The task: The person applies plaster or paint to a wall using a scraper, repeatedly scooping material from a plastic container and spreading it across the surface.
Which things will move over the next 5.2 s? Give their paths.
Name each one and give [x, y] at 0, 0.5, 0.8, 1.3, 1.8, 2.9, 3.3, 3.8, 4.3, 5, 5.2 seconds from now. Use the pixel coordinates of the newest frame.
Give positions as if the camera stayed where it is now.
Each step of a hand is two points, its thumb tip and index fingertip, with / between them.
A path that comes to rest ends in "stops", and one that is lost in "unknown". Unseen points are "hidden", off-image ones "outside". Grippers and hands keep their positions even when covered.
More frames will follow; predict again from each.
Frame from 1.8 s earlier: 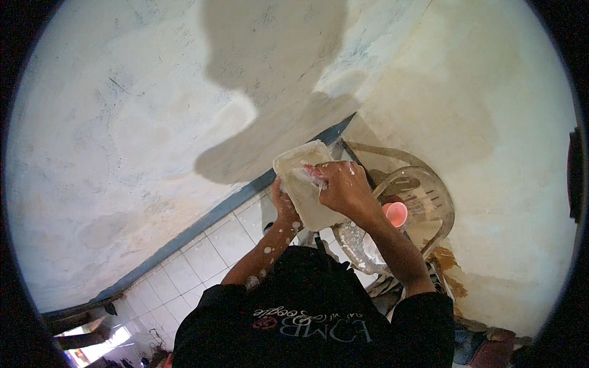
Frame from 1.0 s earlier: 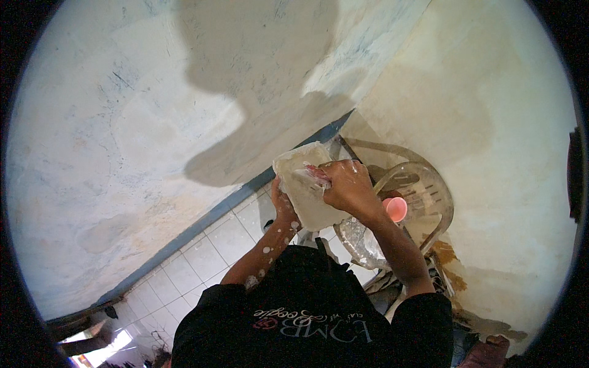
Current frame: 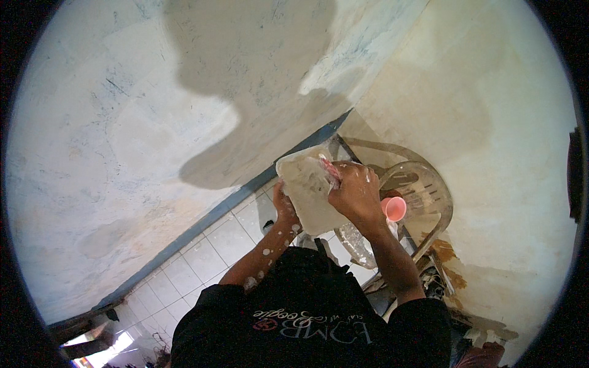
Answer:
rectangular plastic plaster tub: [313, 190] [313, 186] [312, 182] [311, 180] [310, 180] [312, 186] [311, 187] [310, 185] [310, 185] [308, 181] [307, 179]
red-handled plaster scraper: [329, 172] [321, 171] [323, 197] [323, 184] [318, 181] [318, 171] [316, 173] [313, 181] [321, 170] [318, 171] [310, 181]
right hand: [337, 189]/[325, 170] [330, 189]/[329, 168] [330, 207]/[322, 190] [333, 195]/[322, 176] [334, 193]/[321, 175] [326, 188]/[324, 169] [323, 193]/[323, 174] [325, 196]/[315, 173] [329, 189]/[321, 169] [326, 185]/[317, 166] [325, 192]/[313, 172]

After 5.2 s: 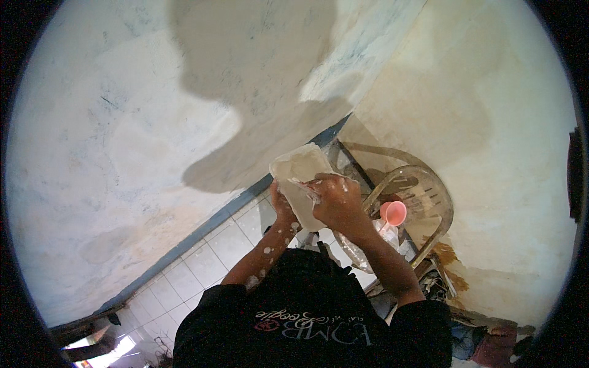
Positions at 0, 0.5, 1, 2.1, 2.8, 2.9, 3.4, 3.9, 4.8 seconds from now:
rectangular plastic plaster tub: [306, 187] [307, 186] [307, 190] [311, 198] [310, 193] [308, 193] [307, 191] [303, 191] [298, 189]
red-handled plaster scraper: [308, 190] [304, 178] [304, 191] [315, 189] [323, 178] [323, 179] [313, 178] [314, 175] [309, 173]
left hand: [274, 181]/[297, 168] [269, 181]/[292, 167] [274, 181]/[297, 171] [279, 186]/[301, 177] [276, 182]/[296, 171] [274, 183]/[294, 172] [270, 185]/[288, 172] [264, 185]/[281, 171] [264, 184]/[287, 168]
right hand: [323, 200]/[311, 181] [312, 194]/[305, 181] [314, 200]/[309, 187] [322, 200]/[314, 184] [335, 193]/[336, 181] [332, 192]/[333, 183] [322, 188]/[322, 176] [318, 189]/[316, 178] [316, 188]/[316, 176]

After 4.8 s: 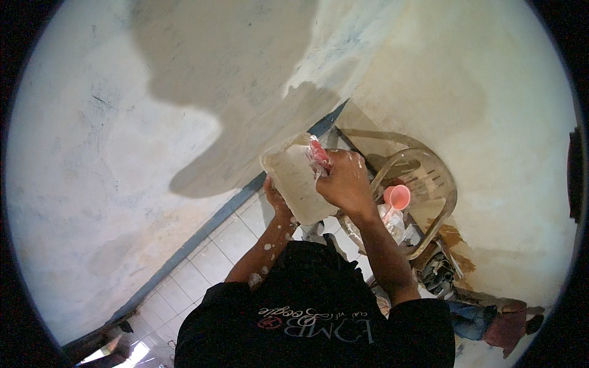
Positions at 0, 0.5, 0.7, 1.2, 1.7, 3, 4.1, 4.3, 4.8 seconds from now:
rectangular plastic plaster tub: [302, 178] [302, 178] [301, 179] [300, 184] [309, 189] [308, 179] [302, 173] [302, 175] [307, 178]
red-handled plaster scraper: [313, 161] [310, 166] [311, 163] [311, 173] [323, 174] [313, 164] [313, 159] [306, 164] [324, 156]
right hand: [321, 176]/[320, 163] [319, 178]/[315, 164] [319, 179]/[315, 164] [319, 188]/[315, 172] [331, 184]/[332, 176] [325, 168]/[326, 160] [325, 170]/[321, 156] [317, 174]/[317, 163] [329, 167]/[328, 161]

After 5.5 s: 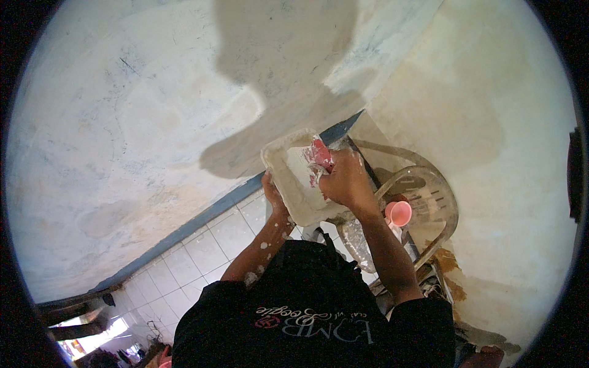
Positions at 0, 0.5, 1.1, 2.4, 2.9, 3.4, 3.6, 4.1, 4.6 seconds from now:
red-handled plaster scraper: [313, 163] [315, 161] [306, 164] [298, 169] [314, 159] [317, 156] [318, 156] [313, 158] [308, 159]
right hand: [326, 169]/[327, 162] [324, 171]/[326, 165] [315, 171]/[320, 164] [311, 179]/[310, 165] [321, 168]/[325, 156] [322, 167]/[326, 162] [324, 167]/[327, 160] [323, 168]/[325, 161] [320, 167]/[323, 163]

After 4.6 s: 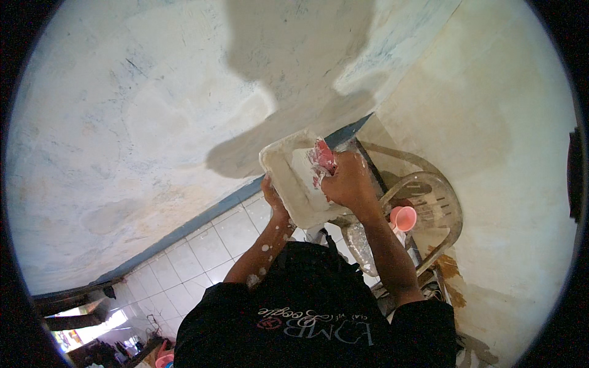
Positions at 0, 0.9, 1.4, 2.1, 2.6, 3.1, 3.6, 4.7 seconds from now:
left hand: [264, 176]/[287, 159] [259, 179]/[275, 165] [262, 178]/[285, 161] stops

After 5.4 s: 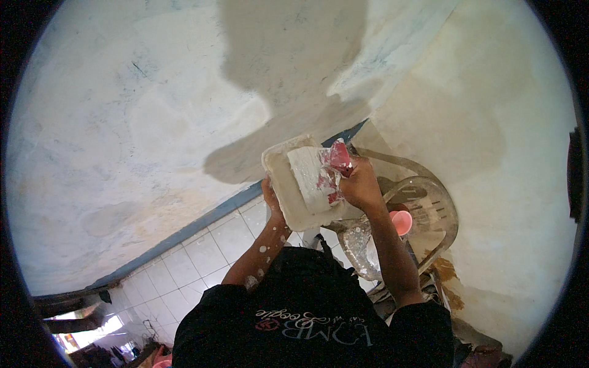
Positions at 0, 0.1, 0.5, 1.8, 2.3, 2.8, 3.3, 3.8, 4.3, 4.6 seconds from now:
rectangular plastic plaster tub: [306, 182] [307, 183] [305, 188] [285, 180] [288, 184] [300, 187] [311, 190] [325, 193] [325, 181] [327, 179]
red-handled plaster scraper: [324, 173] [336, 172] [349, 172] [323, 196] [334, 183] [382, 156] [351, 142] [336, 141] [365, 159] [363, 167]
left hand: [264, 177]/[290, 161] [265, 177]/[291, 160] [267, 182]/[290, 163] [248, 168]/[277, 151] [252, 172]/[282, 154] unknown
right hand: [337, 176]/[329, 167] [345, 180]/[337, 169] [348, 172]/[349, 159] [348, 208]/[333, 197] [356, 192]/[345, 184] [393, 170]/[393, 158] [380, 153]/[363, 114] [353, 159]/[333, 126] [387, 176]/[375, 137] [383, 185]/[377, 146]

